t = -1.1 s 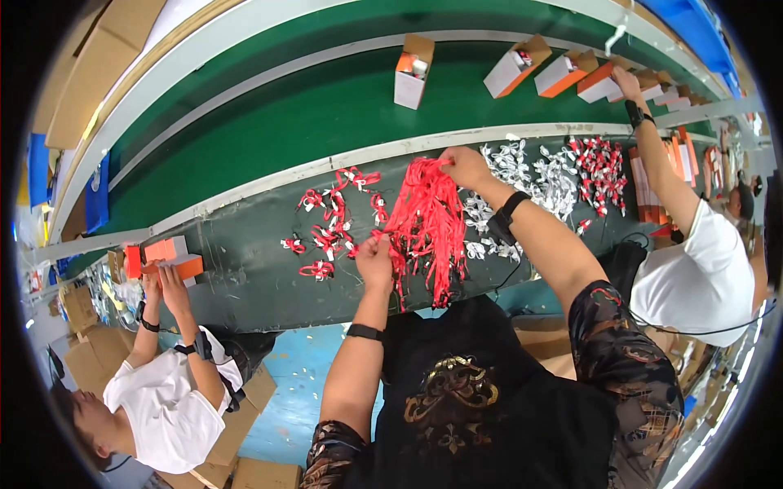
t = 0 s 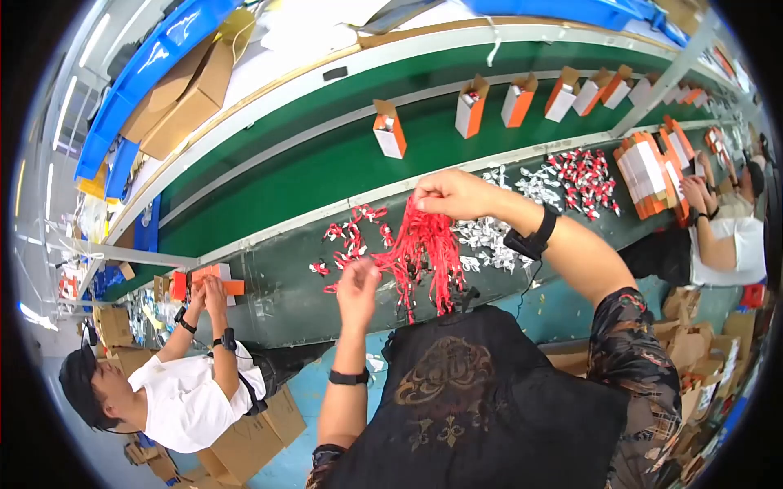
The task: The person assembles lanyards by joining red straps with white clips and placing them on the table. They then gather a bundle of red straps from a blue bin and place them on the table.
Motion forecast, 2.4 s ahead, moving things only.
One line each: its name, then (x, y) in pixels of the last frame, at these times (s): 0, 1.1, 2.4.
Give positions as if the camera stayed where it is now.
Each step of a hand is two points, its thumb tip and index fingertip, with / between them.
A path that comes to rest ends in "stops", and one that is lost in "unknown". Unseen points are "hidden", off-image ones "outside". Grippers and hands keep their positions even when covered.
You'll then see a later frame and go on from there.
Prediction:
red lanyard strap: (401, 237) (467, 260) (442, 264)
left hand: (375, 272)/(368, 262) (479, 276)/(485, 276) (443, 278)/(433, 285)
right hand: (418, 206)/(421, 206) (480, 212)/(474, 210) (454, 265)/(449, 258)

